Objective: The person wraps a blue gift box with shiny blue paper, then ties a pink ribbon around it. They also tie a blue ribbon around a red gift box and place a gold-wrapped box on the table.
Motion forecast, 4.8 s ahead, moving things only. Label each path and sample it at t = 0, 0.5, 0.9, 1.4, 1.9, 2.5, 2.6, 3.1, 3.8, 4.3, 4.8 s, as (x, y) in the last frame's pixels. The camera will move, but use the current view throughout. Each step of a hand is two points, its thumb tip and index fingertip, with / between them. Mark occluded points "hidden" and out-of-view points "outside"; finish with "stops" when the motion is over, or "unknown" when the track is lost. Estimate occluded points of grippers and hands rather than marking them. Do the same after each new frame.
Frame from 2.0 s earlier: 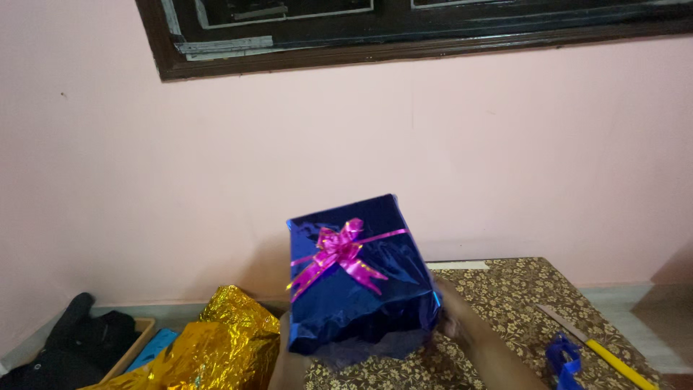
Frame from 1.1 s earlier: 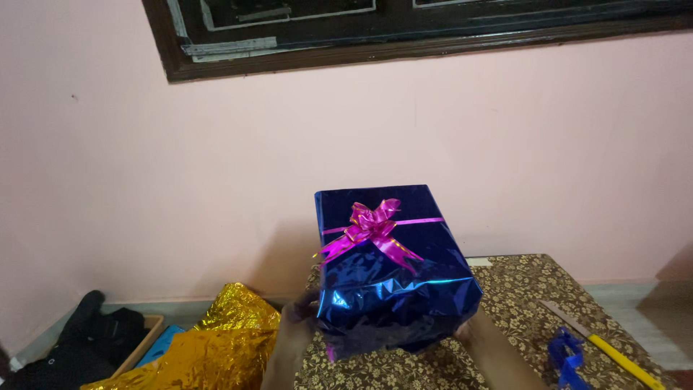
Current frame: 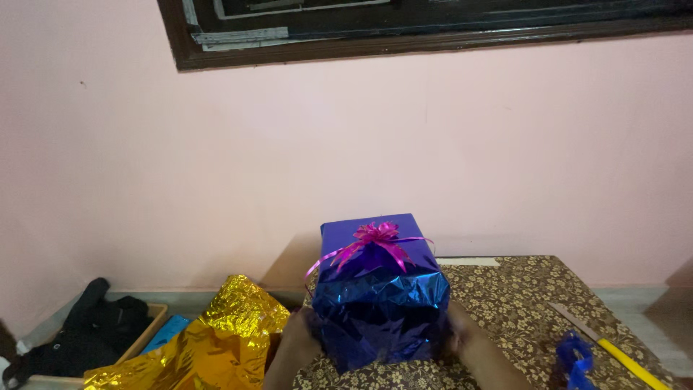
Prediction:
blue ribbon pull bow: (575, 360) (575, 360) (575, 360) (575, 360) (575, 360) outside outside (561, 371) (521, 333) (510, 322) (522, 318)
left hand: (323, 342)/(317, 326) (321, 312)/(328, 306) (325, 324)/(331, 314) (315, 270)/(334, 260) (291, 267)/(303, 261) (509, 276)/(494, 252) (552, 322)/(534, 316) (532, 360)/(527, 366) (513, 349)/(513, 356) (498, 338)/(500, 340) (501, 339)/(504, 343)
right hand: (432, 292)/(410, 304) (438, 283)/(427, 291) (458, 296)/(439, 286) (439, 249)/(422, 263) (467, 253)/(444, 263) (558, 335)/(578, 346) (565, 345)/(587, 357) (555, 340)/(556, 324) (535, 339)/(514, 347) (533, 347)/(527, 352) (539, 342)/(544, 337)

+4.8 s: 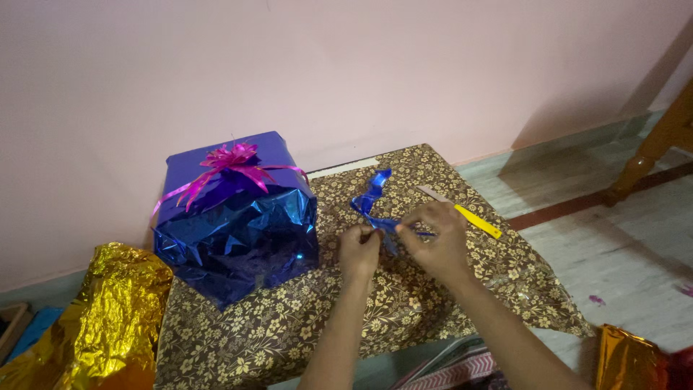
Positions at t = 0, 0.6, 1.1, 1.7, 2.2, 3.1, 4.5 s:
blue ribbon pull bow: (374, 211) (394, 210) (408, 209) (401, 214) (394, 193) (369, 198) (362, 178)
left hand: (378, 234)/(381, 236) (384, 238)/(386, 237) (386, 224)/(391, 240) (373, 224)/(373, 225) (392, 234)/(395, 237) (361, 224)/(367, 222) (363, 184)/(360, 185)
right hand: (403, 227)/(406, 222) (403, 229)/(403, 226) (397, 242)/(392, 238) (392, 234)/(393, 229) (387, 205)/(383, 212) (366, 236)/(374, 233) (388, 237)/(394, 229)

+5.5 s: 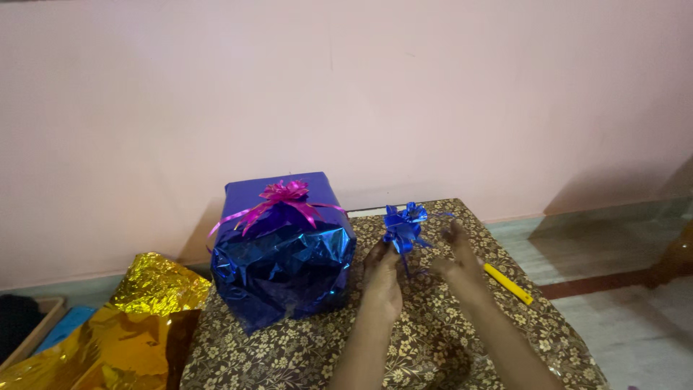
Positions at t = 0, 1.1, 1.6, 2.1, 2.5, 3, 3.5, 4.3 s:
blue ribbon pull bow: (404, 227) (414, 240) (407, 228) (406, 226) (418, 248) (436, 220) (474, 239) (440, 289)
left hand: (404, 245)/(397, 235) (414, 253)/(414, 251) (407, 247)/(404, 241) (409, 239)/(403, 237) (416, 255)/(417, 258) (417, 266)/(428, 282) (384, 336)/(372, 348) (518, 301)/(511, 272)
right hand: (433, 263)/(461, 221) (415, 276)/(412, 280) (416, 279)/(412, 286) (414, 290)/(416, 279) (456, 211)/(430, 199) (432, 218)/(430, 217) (475, 230)/(470, 236) (521, 280)/(514, 280)

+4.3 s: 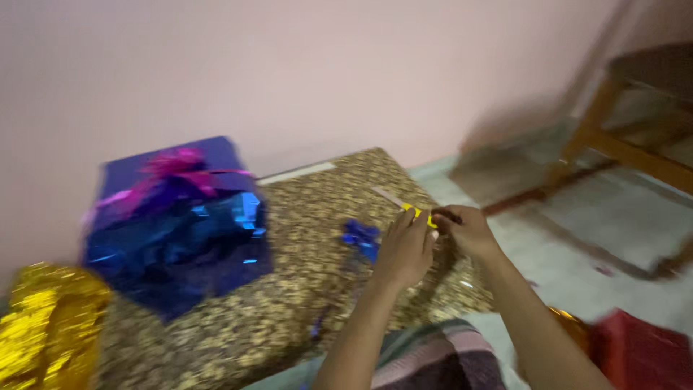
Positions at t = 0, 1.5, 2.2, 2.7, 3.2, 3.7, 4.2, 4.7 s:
blue ribbon pull bow: (362, 238) (362, 238) (362, 238) (356, 243) (346, 153) (319, 139) (296, 167) (297, 167)
red foil gift box: (641, 352) (593, 194) (304, 177) (297, 185) (304, 185) (303, 200) stops
left hand: (432, 236)/(424, 212) (560, 205)/(546, 184) (305, 198)/(301, 183) (302, 208)/(293, 197) (323, 192)/(302, 178) (328, 171)/(326, 161) (322, 194)/(294, 174) (306, 195)/(281, 179)
right hand: (435, 217)/(430, 219) (599, 196)/(622, 175) (330, 167)/(341, 151) (368, 247)/(371, 238) (360, 158)/(352, 127) (336, 142)/(332, 113) (312, 169)/(307, 150) (316, 168)/(317, 158)

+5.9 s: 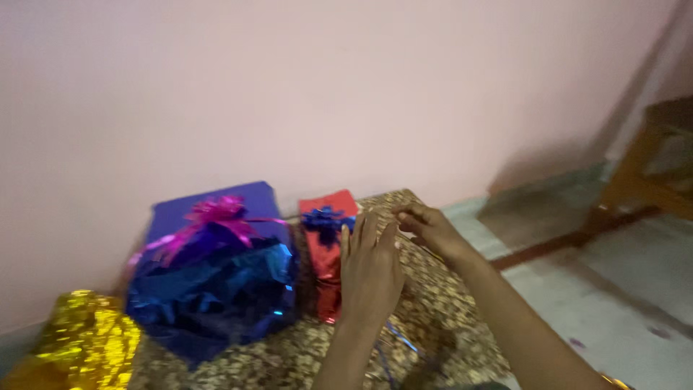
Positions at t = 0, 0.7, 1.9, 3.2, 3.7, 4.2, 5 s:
piece of clear tape: hidden (525, 324) (436, 234) (312, 208) (325, 201) (328, 207) hidden
left hand: (391, 251)/(389, 223) (508, 340)/(507, 336) (436, 243)/(435, 233) (302, 219)/(304, 214) (308, 202)/(310, 202) (310, 215)/(310, 215) (320, 239)/(307, 208)
right hand: (402, 218)/(395, 214) (518, 331)/(512, 309) (443, 226)/(442, 235) (328, 205)/(321, 203) (341, 192)/(336, 194) (342, 215)/(345, 205) (358, 206)/(340, 201)

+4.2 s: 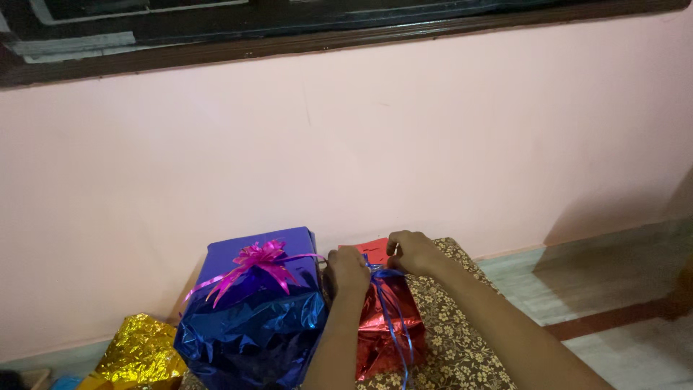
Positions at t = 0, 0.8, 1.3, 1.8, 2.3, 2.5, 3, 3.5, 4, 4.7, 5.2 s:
blue ribbon pull bow: (378, 273) (375, 267) (369, 259) (367, 264) stops
piece of clear tape: hidden hidden hidden hidden hidden hidden hidden outside outside outside (359, 256)
left hand: (359, 261)/(359, 261) (368, 286)/(357, 254) (363, 267)/(353, 244) (371, 277)/(369, 253) (386, 314)/(392, 300) (386, 345)/(386, 322) outside outside outside outside (356, 259)/(358, 262)
right hand: (391, 263)/(394, 254) (408, 256)/(390, 250) (391, 266)/(379, 261) (400, 264)/(389, 256) (424, 286)/(423, 284) (408, 302)/(407, 295) (291, 369)/(291, 356) outside outside outside (374, 253)/(371, 256)

